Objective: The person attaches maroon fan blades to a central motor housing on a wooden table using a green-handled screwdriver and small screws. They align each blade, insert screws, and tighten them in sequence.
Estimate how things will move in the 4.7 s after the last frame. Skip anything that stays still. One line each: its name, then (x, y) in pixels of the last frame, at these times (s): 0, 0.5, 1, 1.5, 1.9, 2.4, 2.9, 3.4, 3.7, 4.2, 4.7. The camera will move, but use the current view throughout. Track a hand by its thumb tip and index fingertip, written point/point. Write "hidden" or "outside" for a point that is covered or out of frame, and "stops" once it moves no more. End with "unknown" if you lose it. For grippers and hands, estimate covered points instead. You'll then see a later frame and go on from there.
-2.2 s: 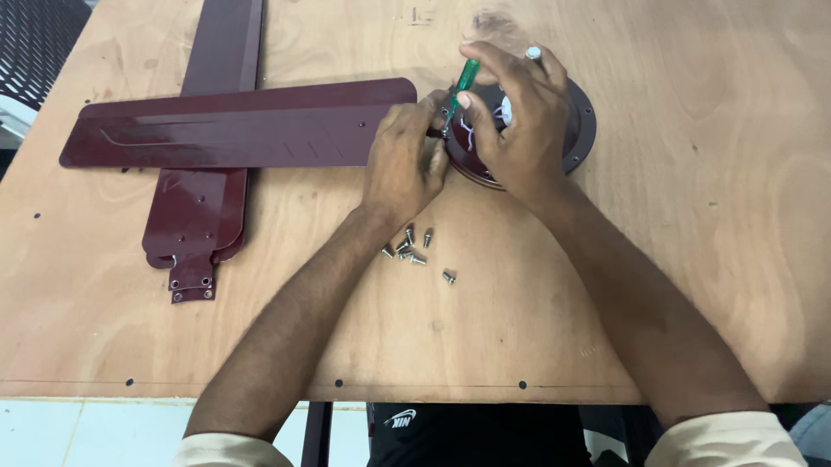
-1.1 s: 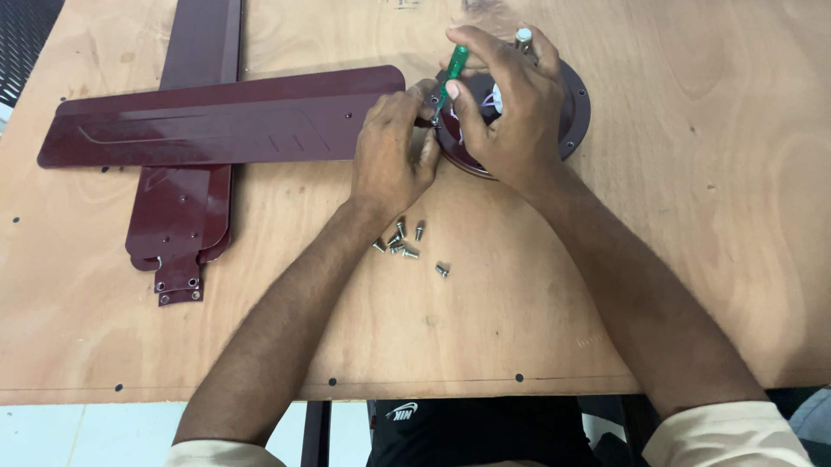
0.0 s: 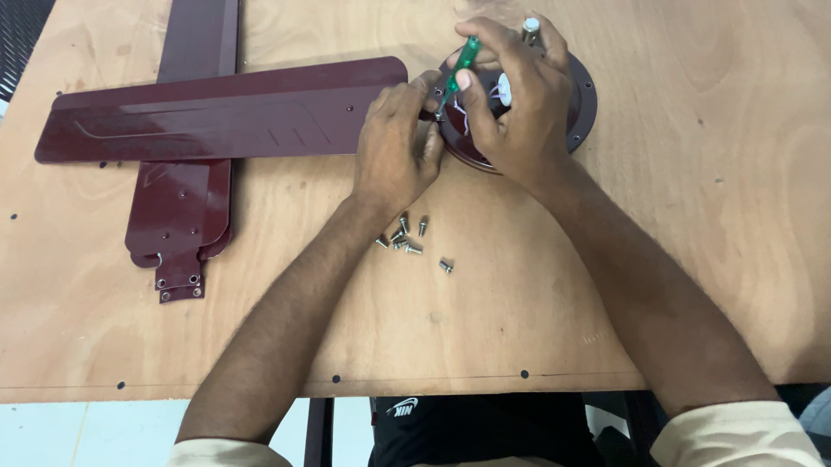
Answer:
right hand: (469, 77)/(468, 34) (449, 72)/(479, 36) (453, 73)/(483, 38) (436, 80)/(474, 34) (455, 73)/(461, 41) (465, 76)/(472, 30) (472, 75)/(472, 23) (470, 68)/(473, 24) (461, 60)/(499, 13) (461, 67)/(482, 31) (468, 69)/(477, 22)

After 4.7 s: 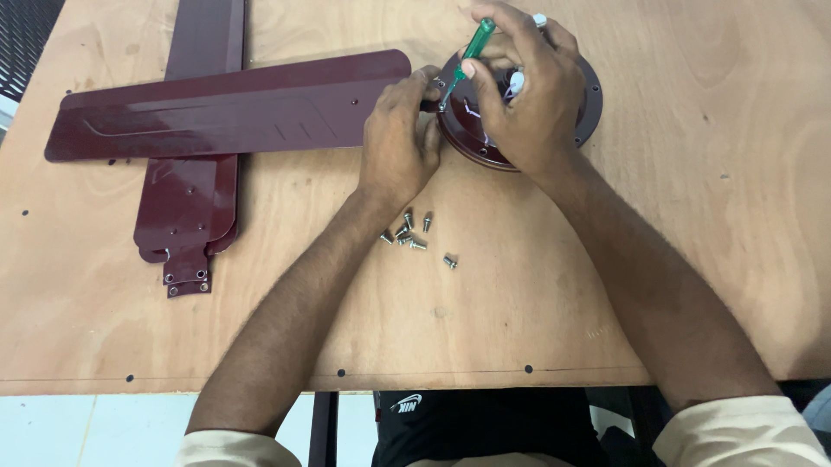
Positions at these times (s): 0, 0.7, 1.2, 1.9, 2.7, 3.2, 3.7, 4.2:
green-handled screwdriver: (470, 54) (474, 58) (466, 64) (471, 62) (464, 61) (470, 56) (487, 54) (494, 57)
right hand: (472, 65)/(482, 18) (465, 65)/(487, 24) (464, 79)/(478, 28) (454, 74)/(485, 17) (462, 67)/(469, 30) (457, 58)/(486, 23) (478, 44)/(515, 26) (488, 48)/(523, 23)

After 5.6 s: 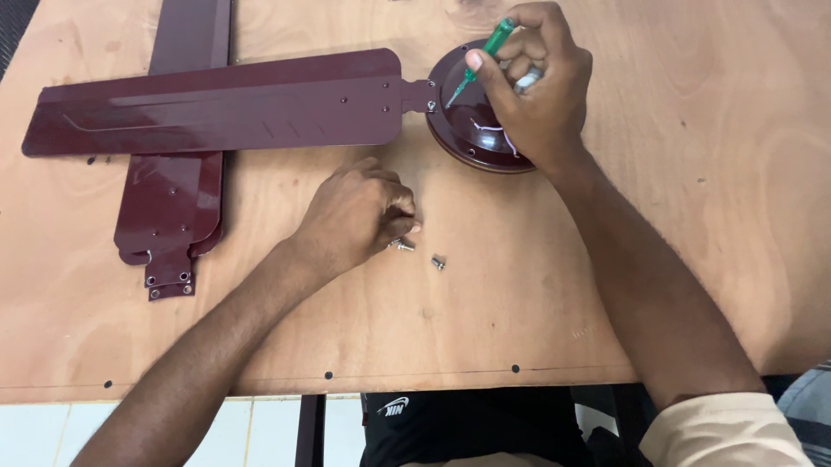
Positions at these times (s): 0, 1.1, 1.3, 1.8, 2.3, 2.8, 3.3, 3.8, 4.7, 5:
green-handled screwdriver: (480, 60) (489, 49) (487, 50) (469, 47) (454, 42) (469, 38) (470, 36) (462, 37) (453, 41) (447, 38)
small silver screw: (412, 223) (430, 76) (428, 80) (430, 78) (437, 83) (434, 83) (431, 83) stops
left hand: (411, 229)/(403, 224) (420, 77)/(432, 71) (424, 77)/(435, 74) (421, 82)/(433, 70) (429, 85)/(443, 68) (430, 85)/(434, 77) (428, 81)/(432, 74) (425, 83)/(430, 71) (421, 86)/(433, 54) (419, 85)/(431, 61)
right hand: (473, 51)/(510, 29) (479, 39)/(520, 21) (478, 41)/(518, 22) (464, 45)/(495, 15) (444, 44)/(466, 2) (459, 34)/(486, 4) (462, 31)/(488, 6) (455, 36)/(480, 1) (458, 49)/outside (452, 47)/outside

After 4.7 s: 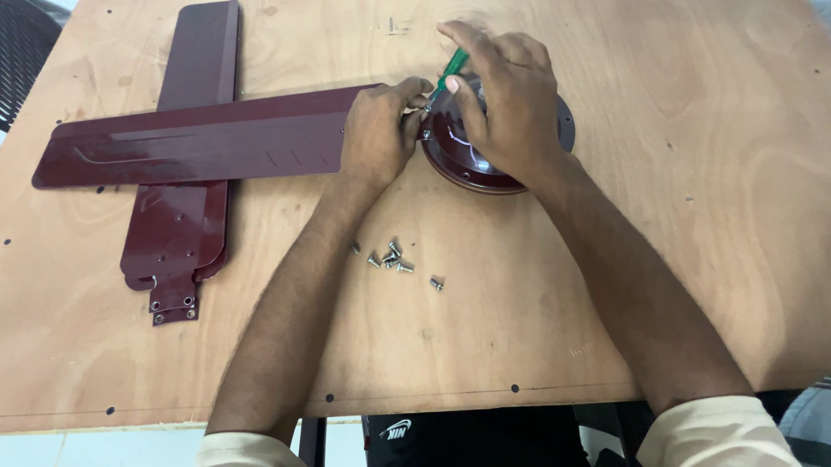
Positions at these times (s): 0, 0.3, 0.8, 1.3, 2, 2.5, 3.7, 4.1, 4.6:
green-handled screwdriver: (448, 74) (443, 71) (433, 60) (433, 59) (433, 63) (436, 63) (439, 63) (442, 64) (448, 62)
left hand: (419, 114)/(430, 85) (418, 113)/(428, 92) (411, 114)/(420, 89) (413, 113)/(424, 92) (414, 113)/(423, 90) (414, 113)/(423, 94) (420, 115)/(426, 93) (418, 112)/(426, 100) (423, 116)/(421, 105)
right hand: (453, 81)/(449, 27) (447, 80)/(437, 31) (425, 65)/(440, 29) (440, 60)/(432, 27) (423, 66)/(433, 16) (423, 66)/(443, 13) (431, 71)/(439, 32) (441, 67)/(437, 30) (447, 59)/(448, 24)

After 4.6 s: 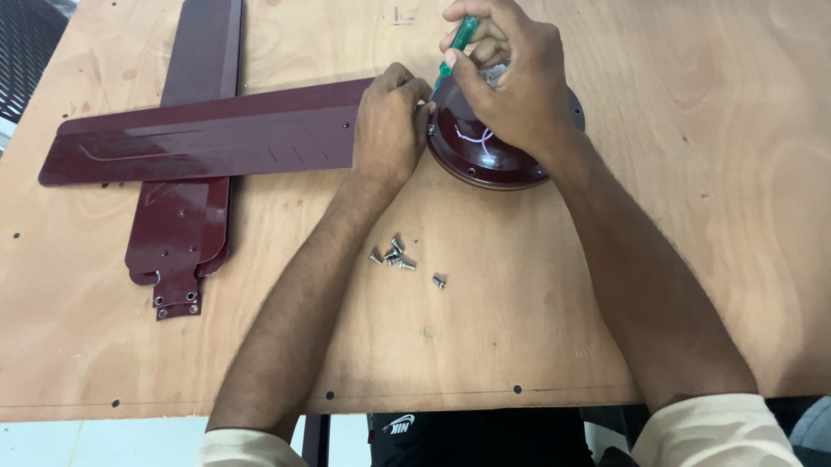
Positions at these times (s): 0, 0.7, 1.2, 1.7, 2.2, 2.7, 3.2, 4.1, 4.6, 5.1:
right hand: (452, 49)/(453, 12) (445, 55)/(447, 10) (449, 49)/(447, 4) (432, 58)/(451, 24) (450, 55)/(437, 25) (453, 44)/outside (434, 52)/(441, 12) (448, 46)/(448, 8) (433, 51)/(455, 22) (438, 55)/(438, 21)

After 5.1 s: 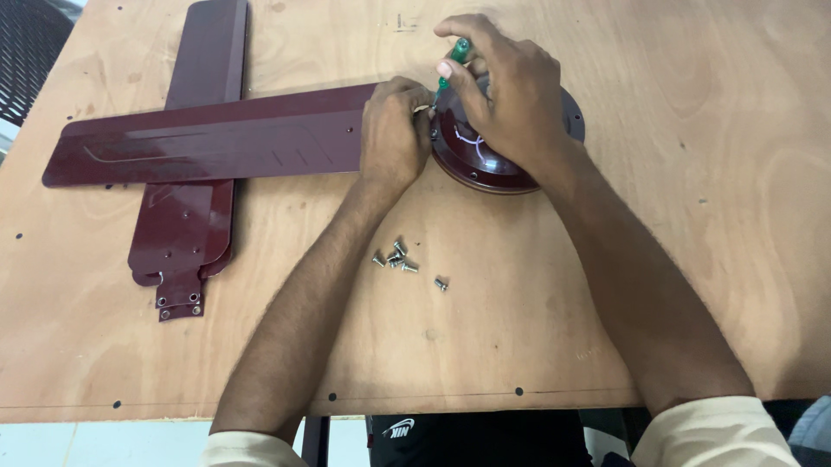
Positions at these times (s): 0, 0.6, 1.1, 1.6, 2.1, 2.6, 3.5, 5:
left hand: (419, 117)/(432, 100) (419, 115)/(432, 83) (417, 112)/(432, 84) (416, 115)/(430, 84) (421, 113)/(431, 88) (424, 115)/(431, 91) (422, 115)/(434, 88) (420, 111)/(437, 96)
right hand: (441, 65)/(442, 32) (434, 60)/(470, 16) (439, 61)/(453, 23) (452, 70)/(444, 20) (443, 70)/(446, 38) (438, 67)/(455, 44) (428, 70)/(464, 34) (440, 69)/(448, 46)

